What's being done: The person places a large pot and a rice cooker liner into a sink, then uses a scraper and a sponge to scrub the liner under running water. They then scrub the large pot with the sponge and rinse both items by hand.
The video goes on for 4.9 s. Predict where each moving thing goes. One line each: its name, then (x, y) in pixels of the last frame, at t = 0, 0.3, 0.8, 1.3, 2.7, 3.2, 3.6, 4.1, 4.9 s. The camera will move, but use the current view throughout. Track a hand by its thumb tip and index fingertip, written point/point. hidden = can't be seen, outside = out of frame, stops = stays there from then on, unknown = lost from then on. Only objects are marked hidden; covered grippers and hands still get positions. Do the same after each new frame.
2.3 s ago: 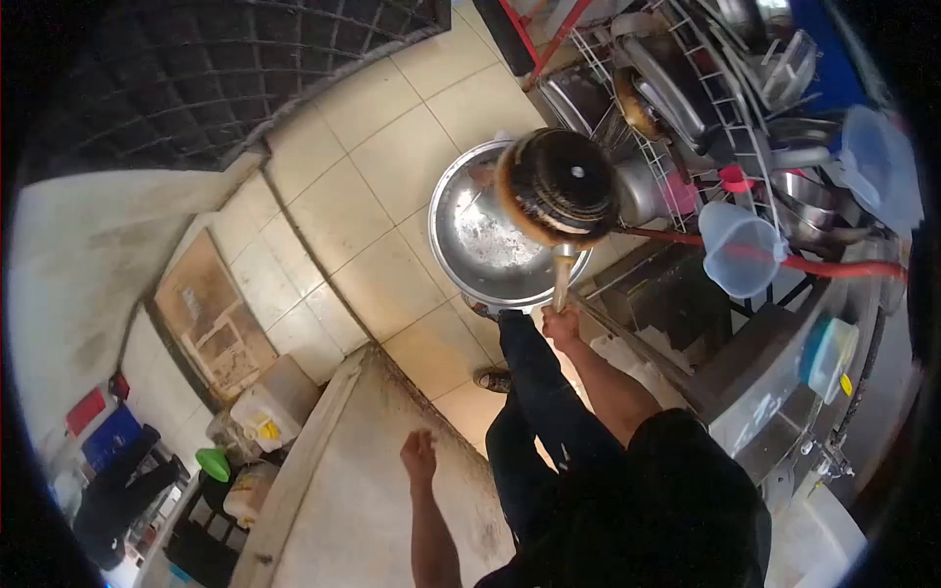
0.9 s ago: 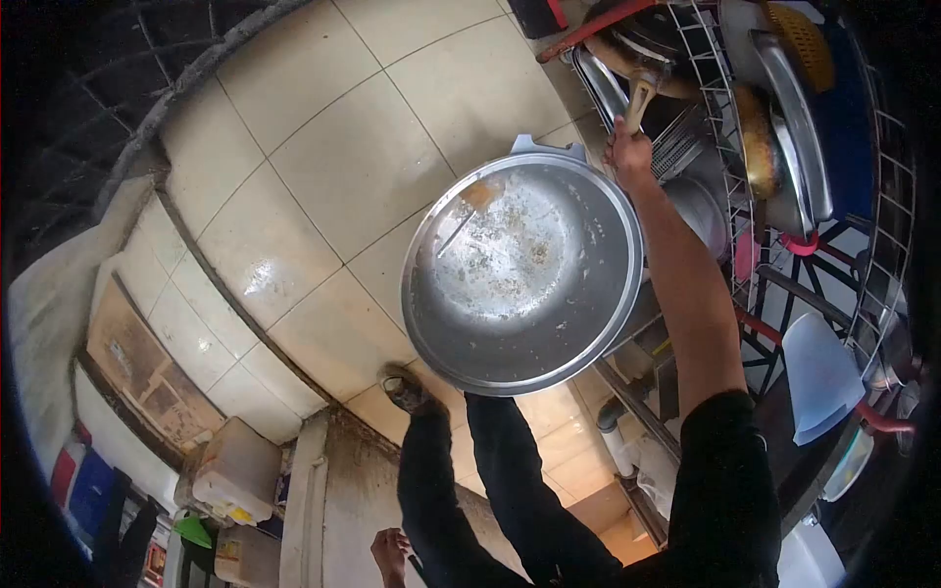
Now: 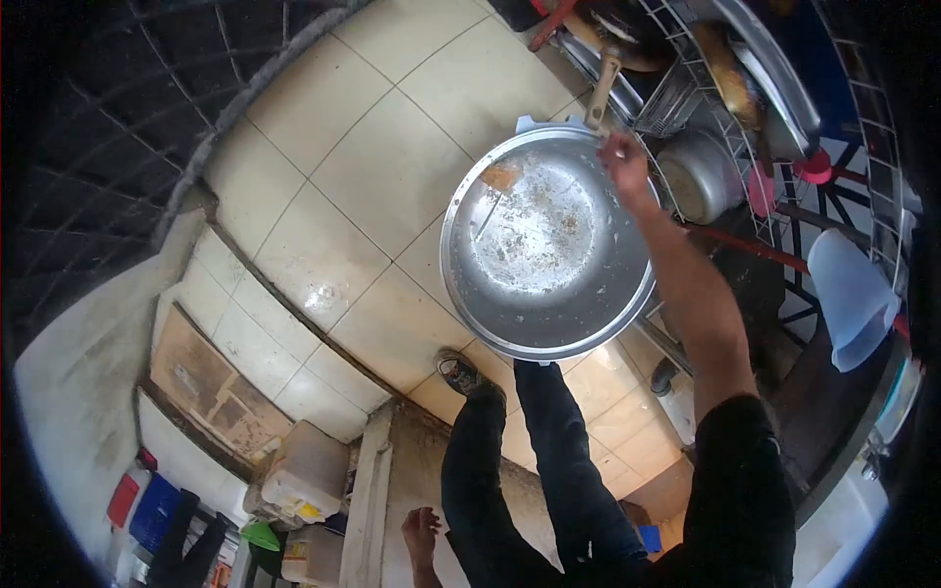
long-handled mesh strainer with yellow scraps: hidden hidden (793, 441) (793, 441) (819, 518) (788, 582) outside outside (801, 569)
left hand: (425, 508)/(431, 512) (451, 494)/(457, 498) (488, 476)/(477, 478) (573, 468)/(566, 472) (710, 534)/(697, 536) unknown
right hand: (604, 143)/(605, 142) (626, 324)/(625, 320) (641, 494)/(634, 499) (742, 579)/(743, 576) (797, 514)/(800, 504) (757, 582)/(757, 574) outside (750, 586)/(750, 579) (766, 561)/(767, 558)

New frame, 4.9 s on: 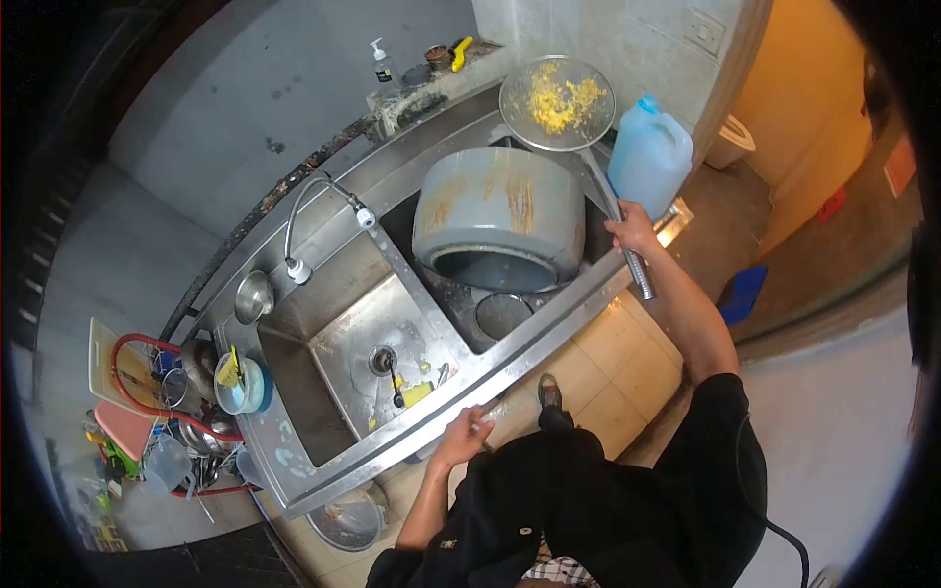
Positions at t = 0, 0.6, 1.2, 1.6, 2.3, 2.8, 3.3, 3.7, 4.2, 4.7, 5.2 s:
large silver rice cooker liner pot: (350, 516) (350, 516) (350, 516) (350, 516) (345, 503) (352, 527) (352, 545) (287, 586) outside outside (256, 581)
long-handled mesh strainer with yellow scraps: (557, 103) (545, 117) (623, 373) stops
left hand: (494, 423)/(481, 410) (491, 455)/(485, 463) (513, 548)/(523, 549) (438, 564)/(447, 566) (384, 506)/(392, 502) (385, 553)/(391, 550) (386, 583)/(394, 580) outside outside outside unknown
right hand: (608, 222)/(608, 214) (609, 214)/(619, 195) (440, 358)/(443, 354) (340, 483)/(342, 483) (342, 505)/(345, 504) (321, 495)/(318, 486) (322, 512)/(329, 501) (265, 536)/(269, 529) (215, 509)/(234, 500) (223, 507)/(242, 492) (248, 496)/(268, 483)

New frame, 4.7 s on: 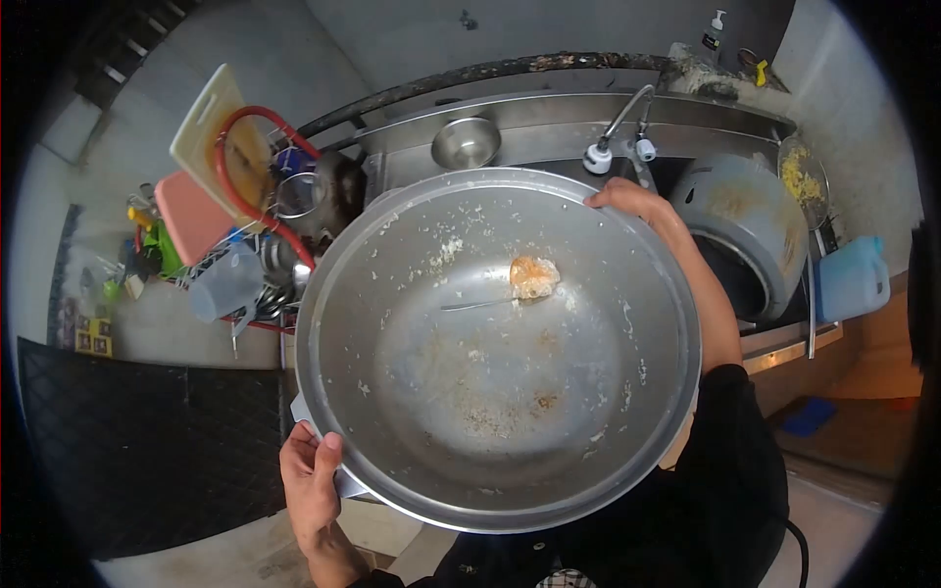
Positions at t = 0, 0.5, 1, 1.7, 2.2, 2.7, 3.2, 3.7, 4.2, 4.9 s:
large silver rice cooker liner pot: (497, 350) (513, 332) (514, 339) (524, 326) stops
scraper with yellow and black handle: (537, 142) (537, 142) (537, 142) (537, 142) (537, 142) (373, 238) (390, 260) (540, 334) (809, 320) (798, 267)
flexible metal faucet hose with white nozzle: (625, 113) (625, 113) (625, 113) (625, 113) (625, 113) (625, 113) (682, 186) (796, 124) stops
large stained gray cooker pot: (740, 232) (740, 232) (740, 232) (740, 232) (740, 232) (740, 232) (740, 232) (740, 232) (740, 232) (791, 322)
left hand: (327, 434)/(332, 427) (362, 454)/(342, 443) (365, 463)/(360, 471) (433, 406)/(434, 418) (410, 385)/(410, 389) (314, 251)/(317, 235) (323, 321)/(335, 327) (631, 477)/(629, 484) (794, 435)/(774, 430) (762, 317)/(761, 326)
right hand: (583, 202)/(595, 205) (596, 213)/(603, 217) (600, 208)/(605, 207) (591, 225)/(593, 220) (666, 178)/(637, 183) (672, 159)/(673, 174) (649, 213)/(647, 216) (831, 183)/(835, 168) (857, 407)/(872, 364) (857, 308)/(847, 296)

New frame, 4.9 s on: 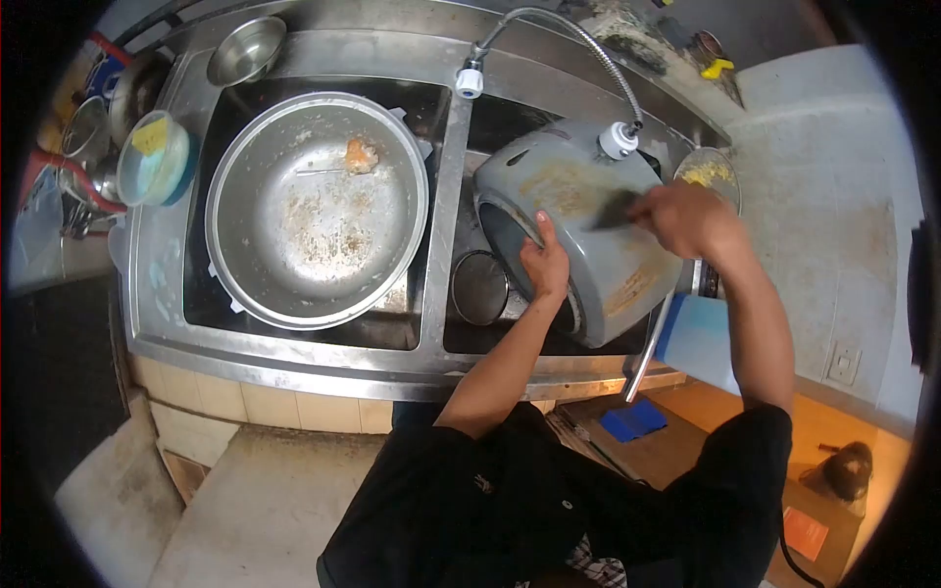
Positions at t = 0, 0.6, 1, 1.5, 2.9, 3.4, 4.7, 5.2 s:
scraper with yellow and black handle: (625, 212) (616, 217) (579, 176) (606, 213) (632, 260) (610, 172) (548, 174) (569, 164)
left hand: (536, 213)/(544, 229) (542, 210)/(548, 219) (544, 215)/(552, 235) (538, 216)/(551, 231) (520, 213)/(544, 215) (515, 202)/(536, 211) stops
right hand: (641, 214)/(633, 204) (642, 229)/(634, 215) (608, 189)/(603, 183) (632, 229)/(628, 217) (654, 301)/(652, 273) (629, 187)/(622, 181) (569, 179)/(571, 176) (597, 170)/(594, 166)

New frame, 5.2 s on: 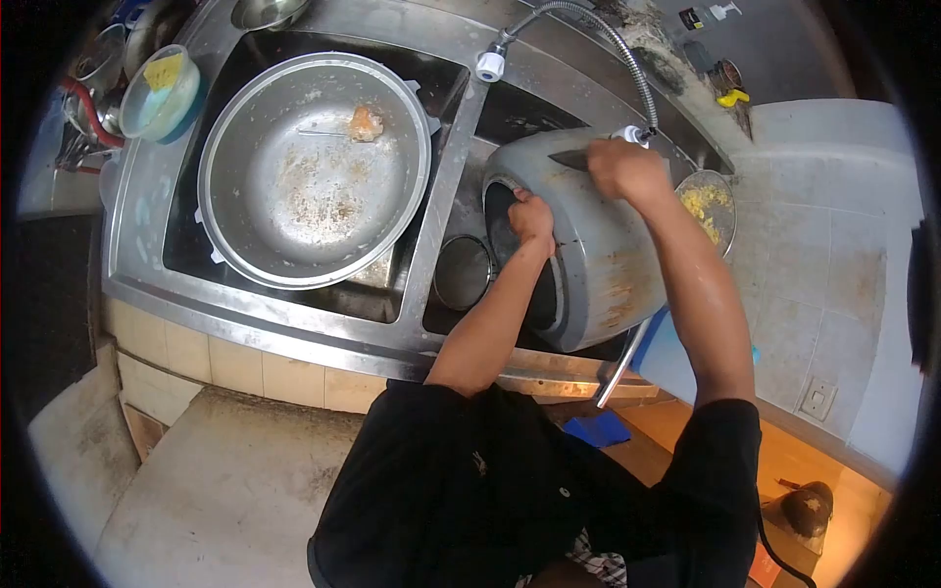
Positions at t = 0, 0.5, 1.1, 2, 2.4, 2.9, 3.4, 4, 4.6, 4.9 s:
scraper with yellow and black handle: (578, 159) (566, 150) (569, 142) (668, 182) (676, 253) (656, 207) (634, 199) (621, 185) (600, 172) (600, 176)
left hand: (517, 187)/(536, 202) (515, 192)/(536, 206) (526, 203)/(549, 220) (520, 201)/(542, 219) (520, 196)/(541, 206) (504, 166)/(520, 166) (516, 175)/(530, 197) (503, 163)/(509, 171) (508, 166)/(508, 167) (509, 162)/(510, 163)
right hand: (606, 168)/(603, 164) (592, 150)/(589, 142) (594, 135)/(593, 130) (678, 204)/(666, 189) (702, 275)/(695, 259) (681, 229)/(669, 211) (661, 217)/(653, 206) (652, 202)/(641, 190) (630, 179)/(630, 179) (630, 178)/(624, 179)

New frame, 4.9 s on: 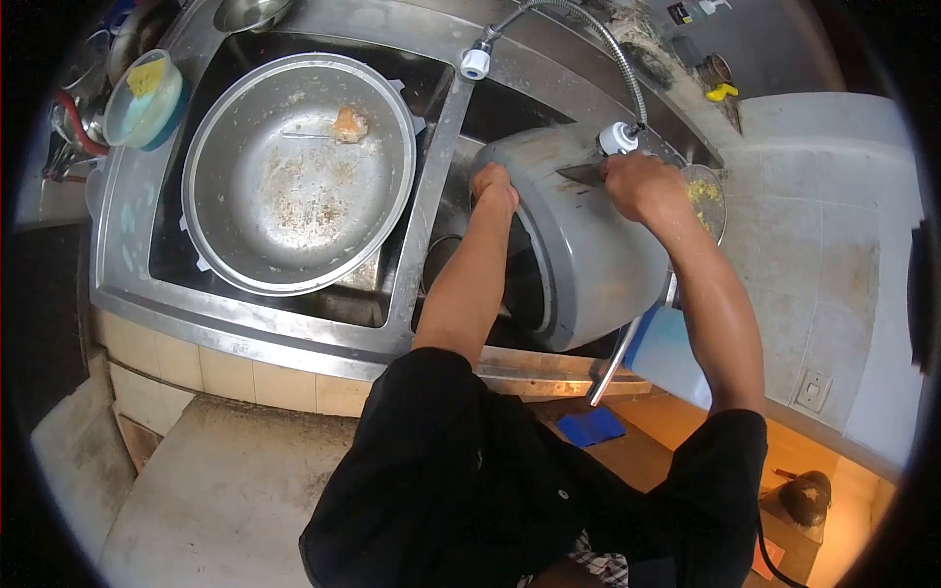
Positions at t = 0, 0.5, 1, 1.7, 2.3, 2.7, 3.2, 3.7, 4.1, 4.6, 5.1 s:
scraper with yellow and black handle: (588, 173) (576, 164) (543, 139) (533, 140) (604, 205) (595, 174) (575, 169) (640, 165) (645, 154) (615, 132) (619, 196)
large stained gray cooker pot: (570, 237) (566, 236) (563, 232) (564, 235) (569, 238) (572, 242) (570, 242) (598, 232) (600, 225) (603, 227) (581, 234)
left hand: (495, 160)/(497, 162) (492, 164)/(496, 165) (485, 150)/(489, 182) (487, 157)/(504, 164) (528, 187)/(541, 185) (529, 193)/(540, 194) (526, 203)/(490, 193) (614, 194)/(592, 158) (583, 169)/(574, 132) (588, 175)/(583, 147) (549, 181)/(482, 187)
right hand: (620, 175)/(613, 176) (603, 174)/(600, 175) (569, 138)/(573, 141) (555, 143)/(557, 144) (627, 207)/(625, 199) (619, 185)/(622, 185) (602, 186)/(607, 187) (662, 182)/(656, 178) (667, 151)/(664, 155) (633, 140)/(630, 143) (636, 218)/(633, 219)

